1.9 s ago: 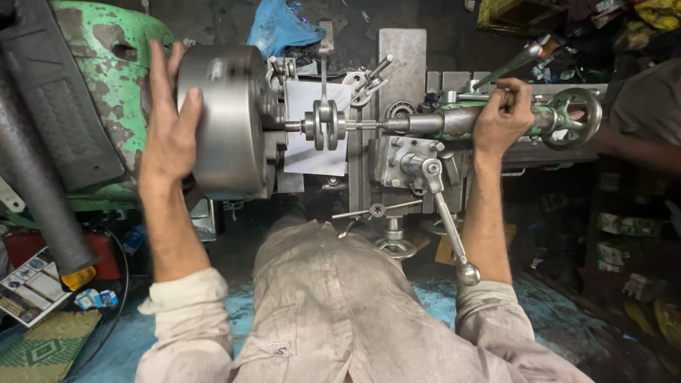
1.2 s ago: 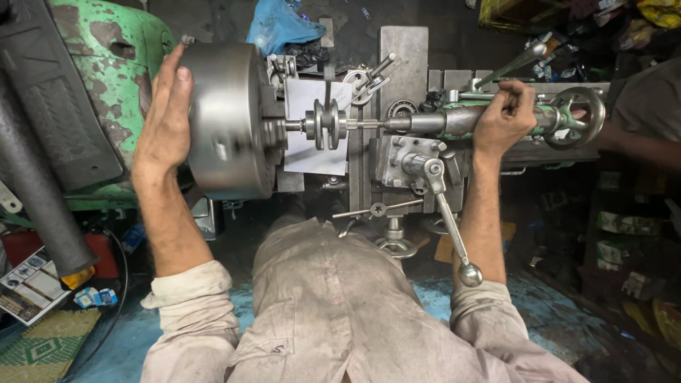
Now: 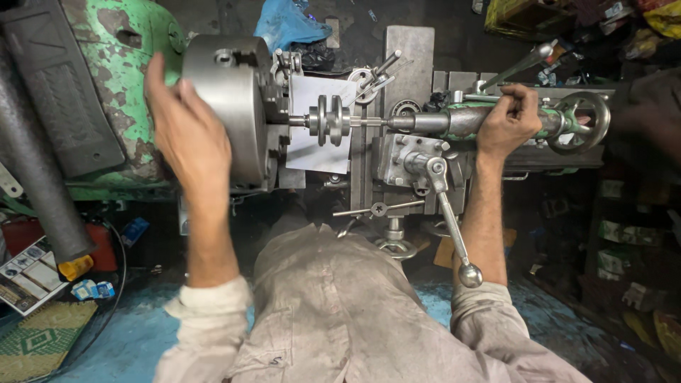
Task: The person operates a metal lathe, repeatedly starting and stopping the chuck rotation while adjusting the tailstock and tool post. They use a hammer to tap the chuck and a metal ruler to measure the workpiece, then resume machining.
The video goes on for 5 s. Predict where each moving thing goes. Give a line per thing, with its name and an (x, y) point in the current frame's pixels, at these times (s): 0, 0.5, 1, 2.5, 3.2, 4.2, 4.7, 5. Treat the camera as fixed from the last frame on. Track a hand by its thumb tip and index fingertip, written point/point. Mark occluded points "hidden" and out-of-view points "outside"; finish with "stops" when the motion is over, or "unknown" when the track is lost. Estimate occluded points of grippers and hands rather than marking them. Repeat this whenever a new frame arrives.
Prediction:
round steel lathe chuck: (232, 113) (259, 146) (294, 171) (232, 107) (232, 107) (181, 42) (201, 66) (208, 70)
small crankshaft with connecting rod: (329, 120) (346, 151) (369, 178) (343, 114) (343, 114) (315, 61) (328, 82) (332, 86)
left hand: (183, 87)/(162, 69) (266, 205)/(258, 199) (299, 165)/(289, 151) (225, 221)/(176, 209) (217, 207)/(174, 195) outside outside outside
right hand: (510, 98)/(506, 90) (497, 139)/(492, 133) (500, 165)/(495, 159) (558, 87)/(555, 77) (567, 66)/(564, 56) (561, 14)/(555, 4) (562, 44)/(557, 35) (563, 50)/(558, 40)

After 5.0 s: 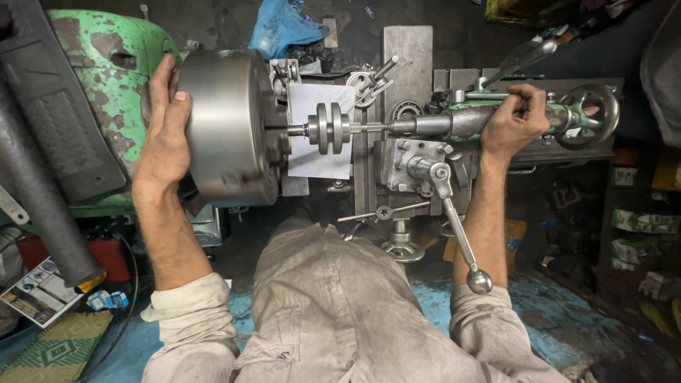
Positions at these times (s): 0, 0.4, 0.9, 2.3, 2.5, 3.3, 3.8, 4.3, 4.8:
round steel lathe chuck: (229, 128) (230, 122) (228, 115) (206, 123) (209, 125) (205, 127) (223, 137) stops
small crankshaft with connecting rod: (329, 129) (331, 126) (329, 120) (309, 127) (312, 126) (309, 128) (315, 132) stops
large steel-headed hammer: (32, 181) (32, 181) (32, 181) (32, 181) (32, 181) (32, 181) (32, 181) (10, 88) (201, 133)
left hand: (182, 93)/(172, 54) (185, 83)/(183, 43) (204, 180)/(187, 156) (188, 175)/(153, 139) (233, 198)/(214, 193) (188, 189)/(178, 171) (191, 194)/(175, 185) (77, 194)/outside (252, 251)/(203, 234)
right hand: (516, 97)/(511, 90) (520, 98)/(515, 90) (515, 90)/(512, 83) (494, 94)/(488, 88) (496, 95)/(490, 88) (497, 97)/(491, 89) (493, 92)/(490, 87) (494, 328)/(480, 309) (280, 297)/(271, 250)

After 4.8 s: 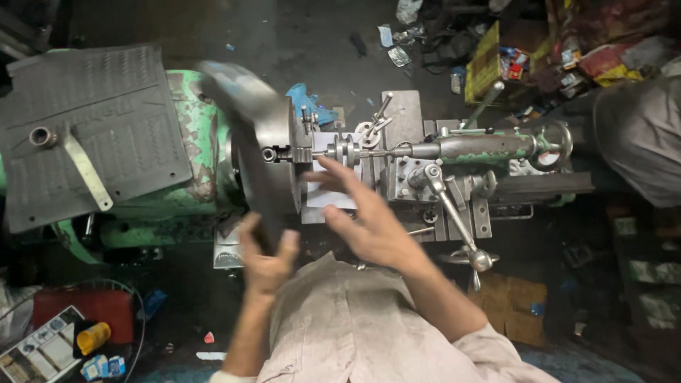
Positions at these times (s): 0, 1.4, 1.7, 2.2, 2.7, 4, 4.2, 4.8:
large steel-headed hammer: (251, 154) (407, 163) (379, 192) (334, 147) (117, 154) (114, 168) stops
left hand: (293, 231)/(257, 210) (256, 129)/(243, 112) (254, 127)/(241, 111) (343, 227)/(328, 204) (159, 209)/(104, 188) (220, 245)/(204, 242) (228, 246)/(207, 238) (237, 252)/(204, 240)
right hand: (331, 216)/(326, 174) (391, 177)/(412, 140) (368, 188)/(386, 161) (394, 203)/(412, 141) (578, 145)/(586, 136) (495, 123)/(494, 110) (495, 124)/(491, 117) (497, 126)/(490, 121)

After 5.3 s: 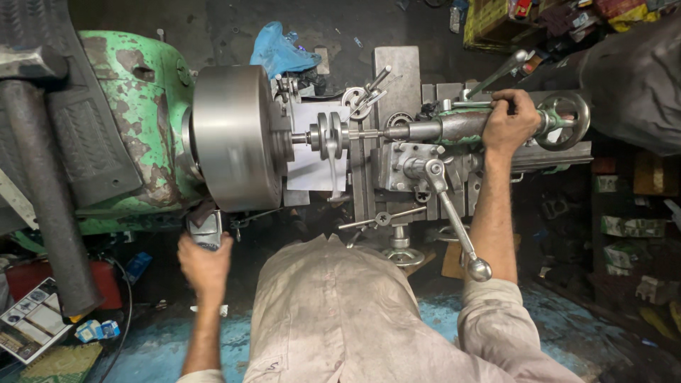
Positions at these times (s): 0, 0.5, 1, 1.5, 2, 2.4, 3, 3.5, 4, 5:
left hand: (227, 232)/(185, 230) (229, 233)/(185, 230) (216, 182)/(207, 155) (203, 83)/(216, 65) (198, 82)/(212, 62) (200, 77)/(209, 56) (199, 65)/(183, 45) (197, 64)/(175, 45) (224, 206)/(202, 182) (212, 239)/(180, 230)
right hand: (506, 101)/(497, 96) (507, 102)/(500, 97) (509, 98)/(502, 94) (509, 96)/(501, 93) (387, 129)/(367, 89) (370, 137)/(345, 99) (361, 127)/(345, 87) (362, 111)/(344, 88) (459, 110)/(452, 93) (496, 93)/(490, 86)

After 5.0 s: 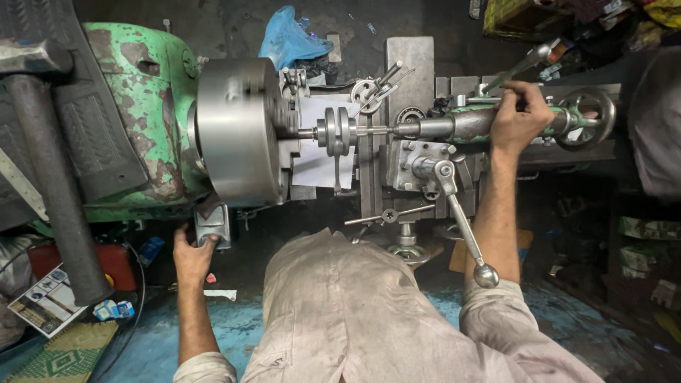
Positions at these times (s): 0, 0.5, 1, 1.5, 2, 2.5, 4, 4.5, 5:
left hand: (219, 231)/(187, 221) (230, 231)/(196, 224) (237, 200)/(206, 182) (216, 90)/(221, 61) (215, 82)/(220, 53) (215, 80)/(219, 50) (248, 209)/(214, 191) (211, 49)/(183, 39) (206, 186)/(205, 196)

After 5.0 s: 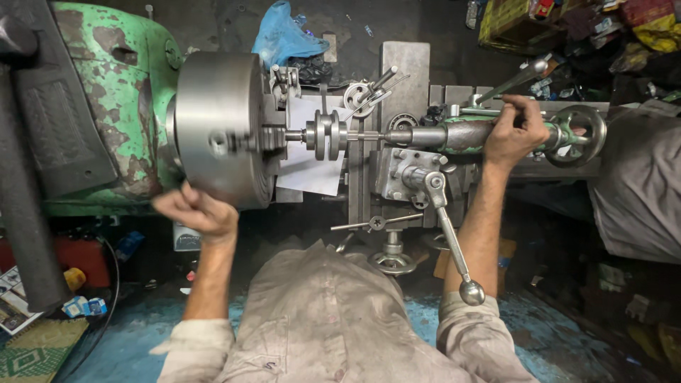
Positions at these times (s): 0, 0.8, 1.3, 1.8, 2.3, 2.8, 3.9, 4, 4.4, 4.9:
round steel lathe chuck: (223, 131) (224, 130) (226, 134) (221, 161) (221, 161) (221, 161) (223, 138) (217, 151) stops
large steel-headed hammer: (17, 170) (17, 170) (17, 170) (17, 170) (17, 163) (366, 195) (359, 207) (364, 202) (201, 146) (38, 161)
left hand: (188, 187)/(186, 198) (210, 216)/(198, 198) (221, 202)/(208, 180) (89, 238)/(2, 244) (85, 264)/(47, 249) (316, 264)/(305, 237) (223, 153)/(206, 129) (244, 195)/(225, 174) (246, 246)/(227, 221) (100, 224)/(30, 185)
right hand: (513, 107)/(507, 97) (516, 107)/(510, 99) (517, 107)/(513, 97) (507, 100)/(506, 91) (455, 367)/(446, 353) (339, 220)/(354, 181) (354, 193)/(350, 180) (363, 196)/(361, 174) (517, 244)/(519, 210) (597, 139)/(603, 129)

